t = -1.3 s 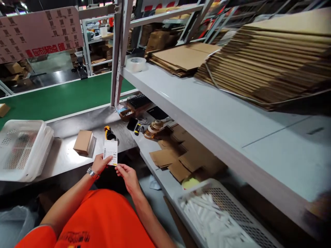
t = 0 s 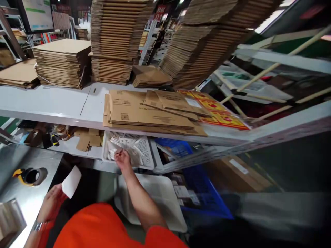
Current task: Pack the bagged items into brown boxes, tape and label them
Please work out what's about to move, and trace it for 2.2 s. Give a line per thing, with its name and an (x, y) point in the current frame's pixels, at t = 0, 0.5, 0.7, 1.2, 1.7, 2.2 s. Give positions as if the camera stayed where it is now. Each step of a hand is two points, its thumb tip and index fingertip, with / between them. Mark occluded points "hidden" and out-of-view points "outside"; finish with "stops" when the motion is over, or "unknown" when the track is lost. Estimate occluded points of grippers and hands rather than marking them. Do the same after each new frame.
white shipping label: (71, 181) (57, 198) (67, 199) (5, 246) outside (5, 219)
small brown cardboard box: (9, 220) (9, 220) (9, 220) outside outside (2, 228)
left hand: (63, 184)/(64, 186) (53, 198)/(56, 203) (43, 222)/(52, 223) outside outside outside

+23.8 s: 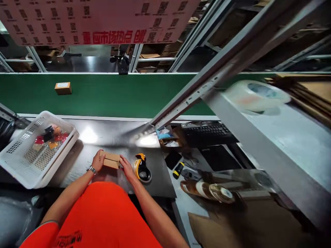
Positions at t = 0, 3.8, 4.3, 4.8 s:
small brown cardboard box: (111, 161) hidden (118, 164) (118, 164)
small bagged items: (51, 136) (51, 136) (59, 137) (66, 138)
left hand: (104, 155)/(104, 151) (88, 156)/(87, 146) unknown

